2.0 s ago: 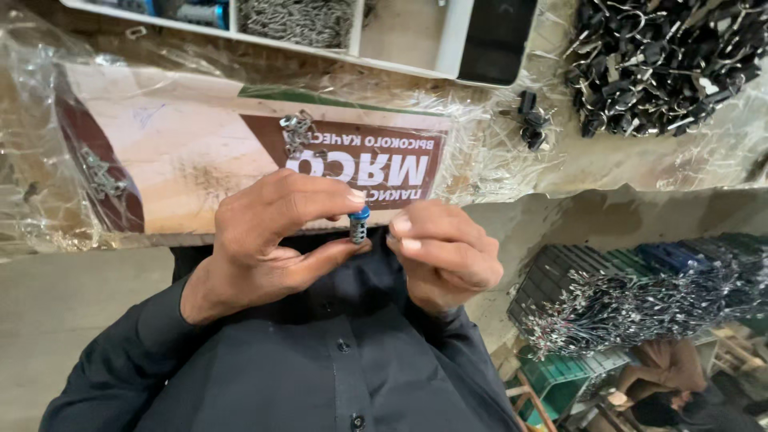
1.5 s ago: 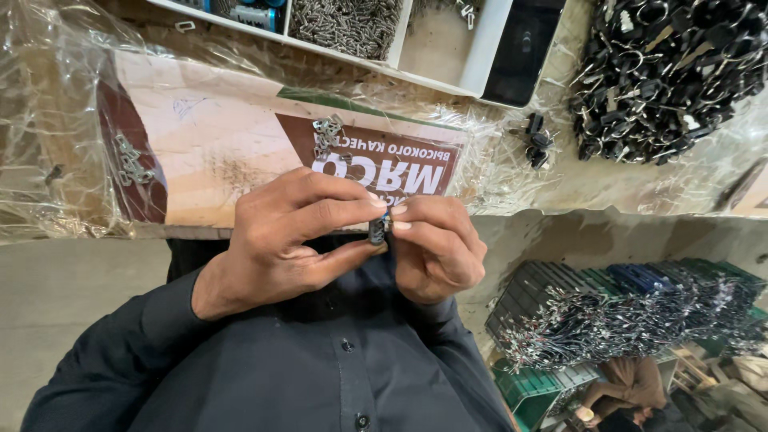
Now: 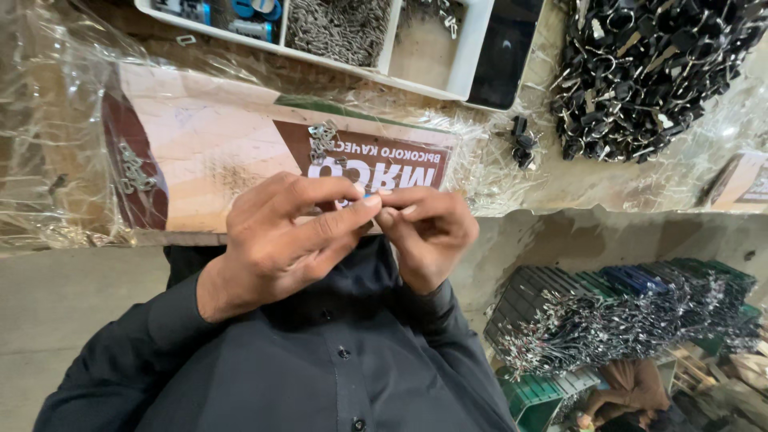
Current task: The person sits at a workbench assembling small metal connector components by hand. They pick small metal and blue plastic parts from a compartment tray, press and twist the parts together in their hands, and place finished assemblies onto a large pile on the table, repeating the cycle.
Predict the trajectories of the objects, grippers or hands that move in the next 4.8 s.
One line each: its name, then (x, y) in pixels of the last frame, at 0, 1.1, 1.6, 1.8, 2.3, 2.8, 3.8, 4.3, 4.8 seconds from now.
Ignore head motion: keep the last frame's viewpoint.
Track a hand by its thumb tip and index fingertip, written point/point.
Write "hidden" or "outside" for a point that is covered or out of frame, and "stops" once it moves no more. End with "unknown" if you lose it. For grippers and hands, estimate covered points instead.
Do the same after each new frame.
metal lock cylinder with blue cap: (371, 206) (329, 197) (326, 193) (317, 193) (308, 198) (306, 193) (348, 227) (350, 233) (356, 236)
left hand: (353, 221)/(373, 198) (337, 218)/(322, 181) (333, 213)/(314, 170) (329, 213)/(307, 168) (319, 221)/(293, 171) (320, 218)/(291, 164) (346, 244)/(341, 209) (350, 249)/(344, 210) (353, 252)/(354, 214)
right hand: (384, 207)/(407, 209) (476, 25)/(494, 37) unknown

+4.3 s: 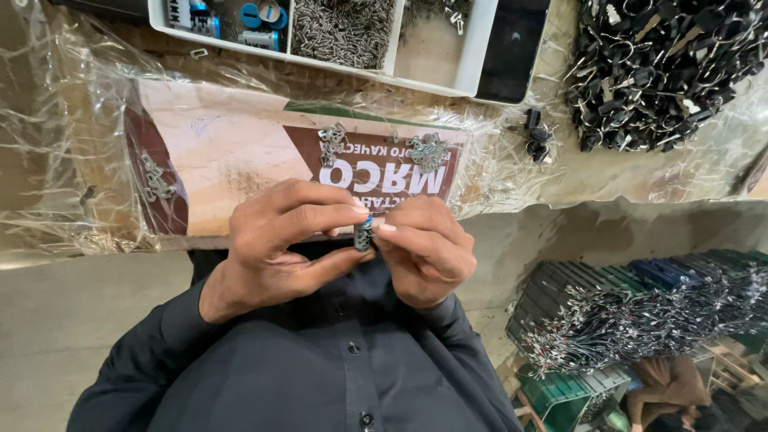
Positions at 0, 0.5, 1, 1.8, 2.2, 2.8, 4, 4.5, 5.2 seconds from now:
metal lock cylinder with blue cap: (362, 233) (369, 236) (371, 229) (357, 228) (349, 232) (368, 249) (373, 236) (309, 251) (160, 267)
left hand: (364, 249)/(356, 211) (366, 252)/(366, 214) (367, 244)/(368, 210) (355, 246)/(351, 206) (353, 250)/(344, 206) (361, 265)/(362, 222) (367, 248)/(372, 230) (305, 270)/(281, 240) (191, 284)/(119, 253)
right hand: (371, 231)/(385, 223) (377, 228)/(394, 226) (383, 233)/(388, 226) (362, 215)/(398, 164) (358, 243)/(361, 206) (380, 259)/(387, 234) (377, 255)/(391, 230) (326, 241)/(331, 217) (291, 261)/(268, 238)

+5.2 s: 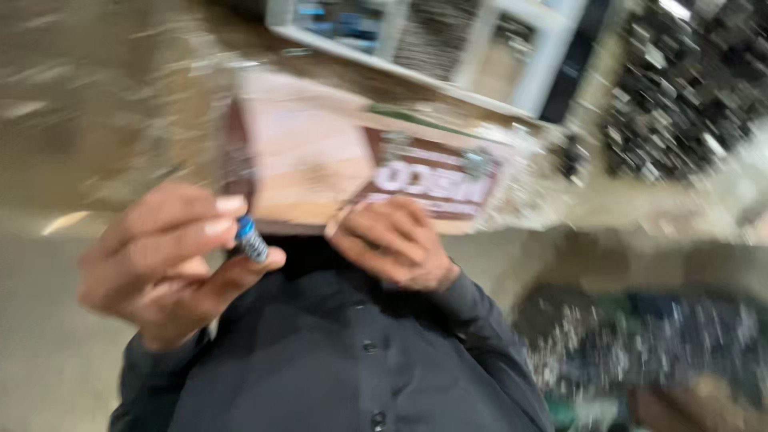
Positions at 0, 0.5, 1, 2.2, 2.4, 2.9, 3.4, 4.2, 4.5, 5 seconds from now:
metal lock cylinder with blue cap: (251, 240) (409, 232) (417, 235) (432, 230) (429, 228) (428, 230) (432, 232) (432, 238) (429, 237) (427, 245)
left hand: (271, 259)/(223, 223) (403, 248)/(406, 212) (412, 251)/(418, 216) (430, 246)/(434, 211) (427, 246)/(430, 209) (425, 247)/(431, 211) (427, 248)/(435, 214) (423, 250)/(432, 218) (421, 244)/(429, 216) (419, 250)/(428, 224)
right hand: (340, 252)/(328, 227) (440, 242)/(439, 237) (420, 232)/(433, 228) (419, 225)/(459, 198) (413, 226)/(468, 192) (405, 230)/(468, 186) (422, 242)/(428, 235) (439, 248)/(461, 244) (427, 247)/(444, 237) (425, 252)/(431, 234)

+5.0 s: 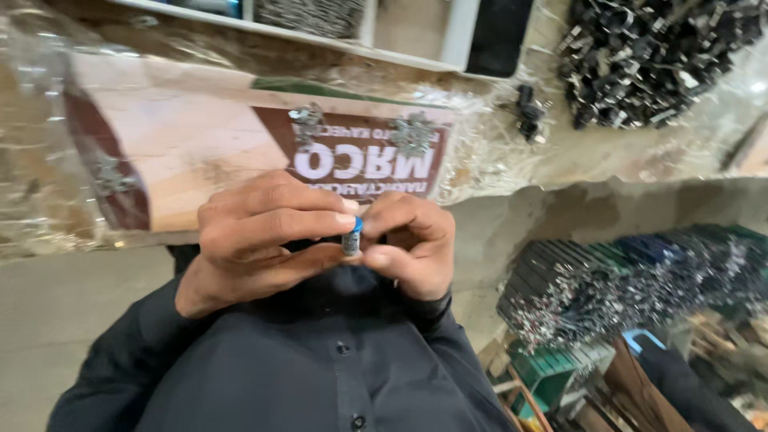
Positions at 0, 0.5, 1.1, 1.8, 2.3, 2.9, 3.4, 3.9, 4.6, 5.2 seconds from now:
metal lock cylinder with blue cap: (352, 236) (295, 206) (327, 209) (339, 205) (355, 220) (327, 205) (317, 200) (319, 202) stops
left hand: (347, 243)/(344, 214) (309, 224)/(281, 181) (333, 230)/(312, 189) (330, 218)/(327, 185) (346, 232)/(345, 200) (339, 227)/(317, 183) (332, 218)/(306, 175) (332, 218)/(307, 176) (333, 224)/(311, 189) (335, 227)/(308, 189)
right hand: (362, 241)/(366, 220) (308, 199)/(327, 137) (364, 226)/(381, 222) (351, 212)/(359, 209) (369, 233)/(377, 204) (356, 184)/(375, 157) (339, 221)/(356, 174) (337, 219)/(375, 167) (342, 224)/(342, 217) (357, 222)/(369, 217)

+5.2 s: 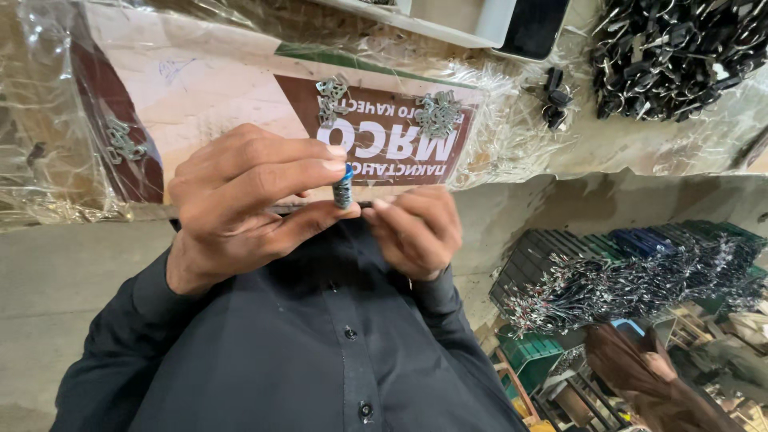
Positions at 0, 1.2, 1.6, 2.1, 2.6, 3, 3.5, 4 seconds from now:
metal lock cylinder with blue cap: (343, 186) (346, 186) (370, 200) (370, 206) (375, 191) (380, 217) (363, 230) (307, 189)
left hand: (355, 206)/(334, 166) (356, 206)/(339, 168) (374, 218)/(366, 181) (366, 222)/(365, 190) (339, 214)/(372, 192) (365, 228)/(385, 213) (355, 243)/(353, 211) (319, 207)/(291, 166)
right hand: (371, 203)/(385, 198) (384, 202)/(389, 195) (408, 217)/(423, 214) (390, 207)/(417, 191) (385, 206)/(413, 198) (386, 223)/(412, 201) (362, 194)/(386, 169) (329, 198)/(350, 145)

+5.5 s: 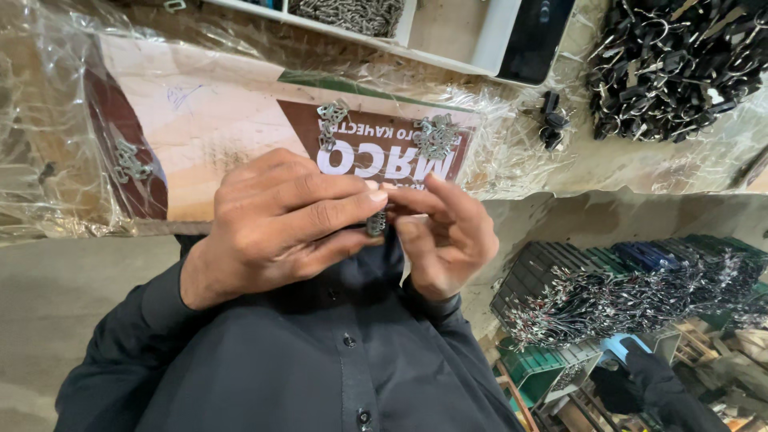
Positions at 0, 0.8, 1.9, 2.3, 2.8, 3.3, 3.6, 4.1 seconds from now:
metal lock cylinder with blue cap: (377, 220) (354, 166) (374, 189) (358, 174) (308, 196) (462, 139) (496, 198) hidden
bunch of black-headed keys on a ring: (552, 121) (549, 122) (422, 175) (387, 175) (338, 198) (415, 184) (454, 199) (477, 259)
left hand: (370, 240)/(374, 197) (351, 177)/(356, 150) (369, 196)/(376, 175) (346, 179)/(349, 162) (310, 175)/(324, 146) (372, 202)/(386, 160) (400, 220)/(441, 191) (446, 268)/(469, 243)
right hand: (405, 215)/(436, 171) (535, 117)/(567, 99) (425, 203)/(436, 182) (378, 182)/(383, 157) (355, 186)/(356, 167) (457, 179)/(448, 127) (546, 227)/(527, 186) (442, 262)/(446, 212)

